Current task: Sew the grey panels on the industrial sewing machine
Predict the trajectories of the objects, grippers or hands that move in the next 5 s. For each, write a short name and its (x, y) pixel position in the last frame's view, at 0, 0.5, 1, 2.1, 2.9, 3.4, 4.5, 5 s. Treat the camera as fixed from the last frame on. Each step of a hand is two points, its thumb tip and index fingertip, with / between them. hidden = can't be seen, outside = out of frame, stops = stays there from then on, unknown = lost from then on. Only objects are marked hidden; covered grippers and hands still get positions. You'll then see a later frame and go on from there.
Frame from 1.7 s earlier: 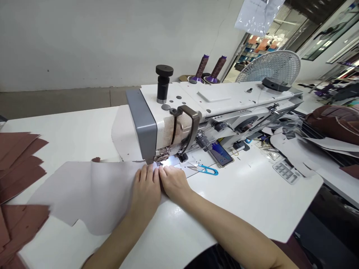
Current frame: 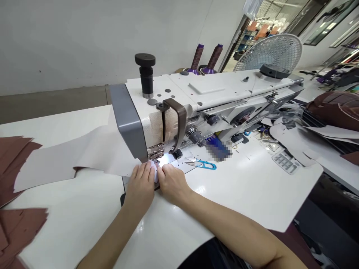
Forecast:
grey fabric panel with brown reverse: (87, 155) (85, 151) (87, 149) (73, 167) (71, 168) (72, 169) (120, 246) (159, 237)
left hand: (150, 178)/(155, 168) (149, 176)/(155, 167) (146, 171)/(152, 162) (149, 170)/(150, 171) (145, 170)/(155, 166) (144, 168)/(153, 163) unknown
right hand: (162, 175)/(159, 175) (160, 175)/(158, 173) (161, 173)/(157, 170) (156, 167)/(155, 169) (159, 171)/(157, 171) (158, 170)/(157, 168) (158, 169)/(158, 173) (164, 178)/(161, 178)

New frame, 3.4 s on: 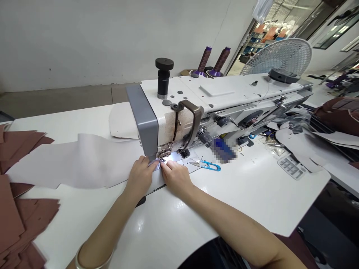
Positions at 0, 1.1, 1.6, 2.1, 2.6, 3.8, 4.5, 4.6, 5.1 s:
grey fabric panel with brown reverse: (84, 163) (127, 239) (165, 233) (161, 233) (162, 232) (164, 230) (165, 228) (165, 228) (163, 220)
right hand: (164, 168)/(162, 167) (164, 167)/(163, 172) (169, 177)/(166, 176) (168, 176)/(163, 173) (166, 174)/(163, 173) stops

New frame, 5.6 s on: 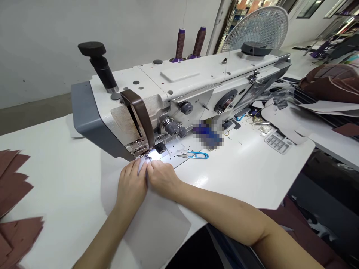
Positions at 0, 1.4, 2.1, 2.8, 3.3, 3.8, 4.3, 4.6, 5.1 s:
grey fabric panel with brown reverse: (150, 209) (140, 185) (133, 178) (119, 169) (114, 165) (114, 163) (115, 163) (114, 160) (109, 156)

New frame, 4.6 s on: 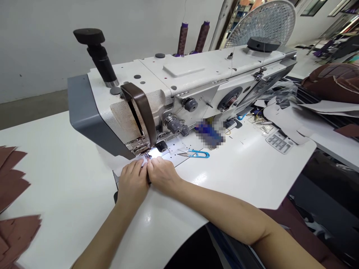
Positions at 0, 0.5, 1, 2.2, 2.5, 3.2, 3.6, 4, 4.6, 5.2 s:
grey fabric panel with brown reverse: (113, 158) (107, 154) (104, 144) (102, 137) (101, 136) (101, 147) stops
grey fabric panel with brown reverse: hidden hidden outside outside outside outside outside hidden (79, 218) (101, 209)
left hand: (143, 170)/(148, 164) (138, 167)/(144, 158) (138, 168)/(144, 159) (128, 165)/(134, 153) (128, 158)/(138, 152) (6, 239)/outside outside outside (131, 213)/(135, 201) (136, 176)/(141, 165)
right hand: (151, 167)/(150, 170) (153, 167)/(151, 169) (154, 166)/(152, 166) (142, 184)/(138, 182) (144, 185)/(140, 184) (143, 189)/(141, 183) (146, 183)/(144, 185) (142, 187)/(141, 190) (152, 186)/(150, 185) (152, 178)/(148, 175)

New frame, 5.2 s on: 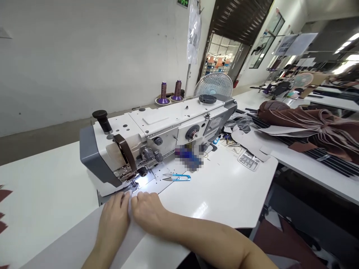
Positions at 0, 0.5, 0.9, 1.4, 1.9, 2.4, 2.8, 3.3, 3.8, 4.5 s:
grey fabric panel with brown reverse: (84, 243) outside outside outside outside outside (37, 266) (32, 268) (37, 264) (39, 259)
left hand: (123, 205)/(129, 194) (125, 207)/(135, 195) (124, 207)/(133, 198) (129, 210)/(133, 197) (131, 202)/(135, 192) (133, 198)/(136, 188) stops
right hand: (138, 206)/(135, 203) (137, 209)/(133, 203) (139, 207)/(134, 207) (137, 209)/(133, 208) (140, 205)/(135, 202) (141, 202)/(137, 200) (142, 201)/(137, 198) (143, 199)/(140, 199) stops

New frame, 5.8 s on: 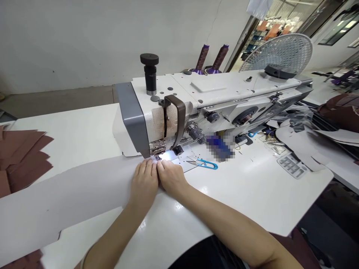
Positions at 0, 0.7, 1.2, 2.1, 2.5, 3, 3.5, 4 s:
grey fabric panel with brown reverse: (70, 196) (76, 163) (93, 144) (93, 136) (91, 135) (90, 140) (72, 161) (69, 163)
left hand: (153, 172)/(155, 163) (155, 174)/(159, 165) (151, 170)/(156, 165) (151, 170)/(157, 164) (150, 169)/(156, 161) (149, 167)/(150, 160) (143, 173)/(153, 167) (140, 175)/(152, 168)

